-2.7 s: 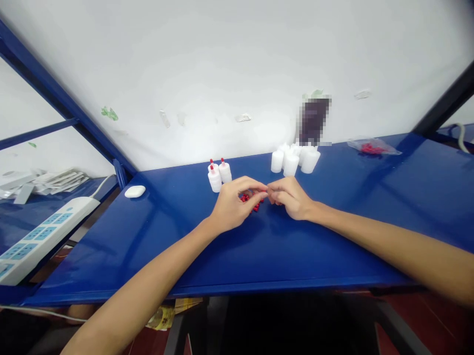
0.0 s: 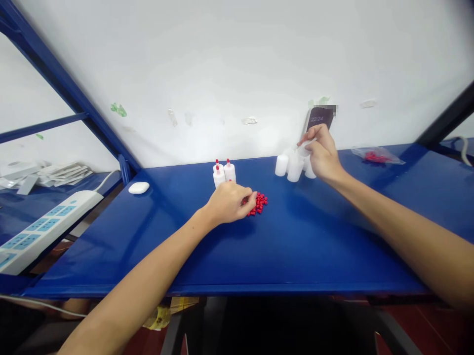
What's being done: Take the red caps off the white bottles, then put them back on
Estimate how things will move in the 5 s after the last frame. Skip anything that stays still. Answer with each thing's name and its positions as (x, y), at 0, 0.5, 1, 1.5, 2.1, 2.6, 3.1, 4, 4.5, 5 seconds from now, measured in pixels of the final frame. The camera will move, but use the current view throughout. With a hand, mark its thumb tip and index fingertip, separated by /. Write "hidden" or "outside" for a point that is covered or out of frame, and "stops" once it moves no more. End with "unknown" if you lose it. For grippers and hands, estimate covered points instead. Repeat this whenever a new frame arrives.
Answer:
white squeeze bottle: (295, 166) (296, 170) (290, 183) (286, 189) (276, 194) (276, 193) (280, 195) (222, 182) hidden hidden
small red cap: hidden hidden hidden hidden (265, 188) hidden hidden (228, 172) hidden hidden
left hand: (254, 195)/(241, 208) (254, 196)/(240, 209) (239, 194)/(252, 193) (247, 195)/(252, 196) (269, 194)/(267, 189) (268, 198)/(271, 196) (271, 200)/(273, 200) (230, 176)/(229, 173) (252, 216)/(248, 215) (265, 208)/(262, 209)
right hand: (302, 148)/(306, 142) (299, 159)/(300, 155) (290, 173)/(285, 175) (272, 179)/(271, 179) (257, 201)/(269, 204) (262, 195)/(274, 204) (263, 198)/(277, 206) (273, 177)/(283, 196) (274, 180)/(280, 197) (270, 183)/(264, 193)

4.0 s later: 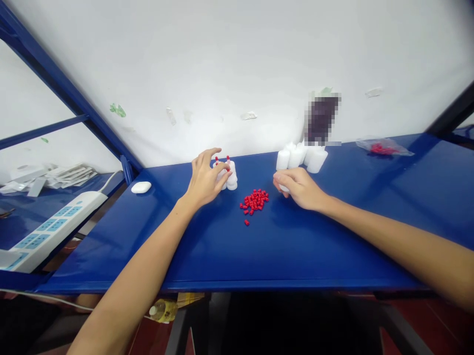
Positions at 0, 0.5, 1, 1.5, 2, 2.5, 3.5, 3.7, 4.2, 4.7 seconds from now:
white squeeze bottle: (284, 186) (288, 188) (280, 191) (279, 192) (278, 193) (223, 180) hidden hidden hidden hidden
small red cap: hidden hidden hidden hidden hidden hidden hidden (257, 188) (251, 180) (245, 172)
left hand: (229, 173)/(229, 170) (253, 213)/(249, 212) (265, 205)/(263, 206) (269, 200)/(268, 201) (267, 198)/(268, 197) (228, 169)/(229, 165) (238, 199)/(243, 200) (254, 193)/(257, 191) (269, 204)/(271, 203) (246, 177)/(246, 173)
right hand: (273, 173)/(283, 192) (274, 176)/(280, 193) (270, 179)/(265, 190) (263, 196)/(276, 203) (262, 194)/(271, 204) (265, 184)/(275, 197) (264, 184)/(268, 196) (260, 191)/(271, 202) (263, 201)/(272, 211) (266, 189)/(261, 182)

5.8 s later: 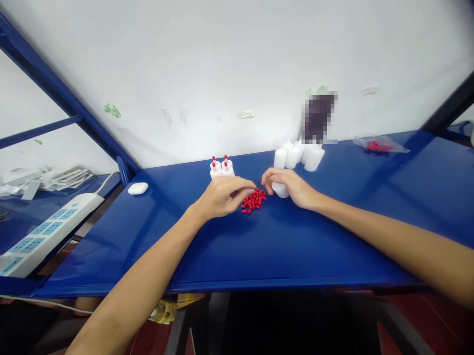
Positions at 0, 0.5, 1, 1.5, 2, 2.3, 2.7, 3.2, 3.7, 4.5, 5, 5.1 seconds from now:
white squeeze bottle: (281, 188) (278, 189) (276, 190) (274, 192) (272, 193) (232, 202) (223, 190) hidden hidden hidden (220, 194) (220, 194)
small red cap: hidden hidden hidden hidden hidden (227, 198) hidden hidden hidden hidden (219, 189) (219, 189)
left hand: (249, 190)/(255, 189) (242, 191)/(255, 186) (256, 191)/(260, 188) (262, 199)/(267, 198) (260, 198)/(264, 196) (230, 200)/(231, 201) (225, 186)/(227, 187) (253, 189)/(252, 197) (250, 189)/(256, 187) (258, 187)/(257, 183) (266, 199)/(275, 194) (267, 200)/(277, 196)
right hand: (271, 177)/(265, 186) (267, 174)/(266, 188) (263, 186)/(270, 193) (260, 194)/(270, 205) (259, 196)/(259, 192) (261, 187)/(261, 186) (267, 187)/(255, 186) (263, 187)/(261, 190) (269, 190)/(259, 185) (258, 185)/(258, 189) (268, 196)/(271, 198) (267, 197)/(268, 196)

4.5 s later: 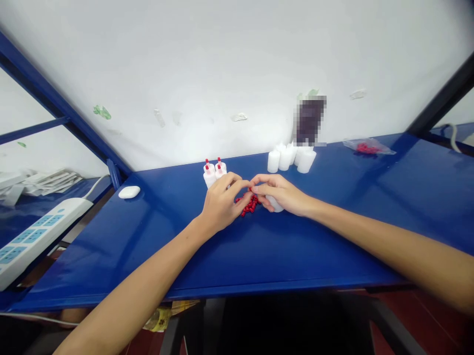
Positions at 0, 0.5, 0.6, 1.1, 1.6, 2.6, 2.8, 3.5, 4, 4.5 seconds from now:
white squeeze bottle: (305, 162) (305, 162) (305, 162) (305, 162) (305, 162) (305, 162) (305, 162) (304, 160) (279, 181) (280, 182)
left hand: (251, 190)/(250, 186) (258, 202)/(268, 197) (259, 204)/(269, 199) (262, 207)/(267, 205) (259, 204)/(265, 199) (213, 191)/(203, 193) (214, 194)/(196, 198) (213, 179)/(198, 194) (244, 205)/(240, 210) (235, 217)/(236, 218)
right hand: (251, 188)/(251, 192) (261, 199)/(264, 201) (260, 200)/(261, 199) (260, 206)/(252, 198) (256, 205)/(251, 195) (334, 133)/(331, 124) (331, 136)/(339, 120) (313, 146)/(317, 134) (281, 170)/(279, 172) (279, 168)/(275, 178)

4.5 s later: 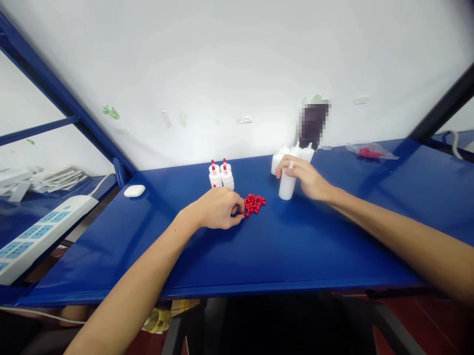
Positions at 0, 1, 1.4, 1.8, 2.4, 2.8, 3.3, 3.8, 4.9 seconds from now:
white squeeze bottle: (287, 183) (277, 193) (278, 196) (276, 197) (217, 179) hidden hidden hidden hidden
white squeeze bottle: hidden hidden hidden hidden (280, 192) (281, 189) (289, 187) (280, 188) (270, 191)
small red cap: hidden (267, 194) (268, 196) (246, 185) (216, 171) hidden hidden hidden hidden
left hand: (239, 217)/(241, 218) (271, 198)/(269, 195) (269, 202)/(271, 198) (271, 204)/(275, 197) (221, 176)/(218, 177) (214, 184)/(211, 182) (237, 208)/(234, 209) (243, 208)/(242, 209) (264, 189)/(262, 191)
right hand: (284, 170)/(279, 180) (265, 201)/(269, 207) (264, 204)/(264, 209) (264, 193)/(263, 209) (269, 176)/(272, 196) (262, 187)/(271, 186) (276, 180)/(280, 185) (272, 183)/(268, 184) (263, 191)/(272, 200)

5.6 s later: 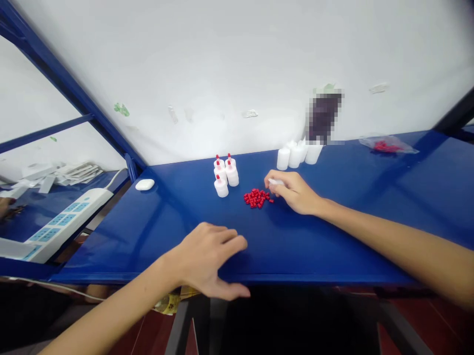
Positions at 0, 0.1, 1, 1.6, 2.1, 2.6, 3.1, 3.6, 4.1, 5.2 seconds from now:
white squeeze bottle: (277, 183) (277, 184) (274, 187) (274, 186) (277, 180) (279, 184) (244, 176) (212, 169) (219, 175) (224, 173)
small red cap: hidden hidden hidden hidden hidden (270, 182) (235, 170) (203, 160) (217, 167) (220, 162)
left hand: (252, 283)/(243, 253) (244, 300)/(229, 283) unknown
right hand: (272, 186)/(270, 191) (272, 187)/(270, 192) (268, 189)/(268, 193) (269, 189)/(269, 192) (273, 186)/(267, 186) (273, 177)/(276, 193) (265, 183)/(275, 198) (269, 177)/(274, 191) (276, 174)/(276, 190) (271, 184)/(280, 195)

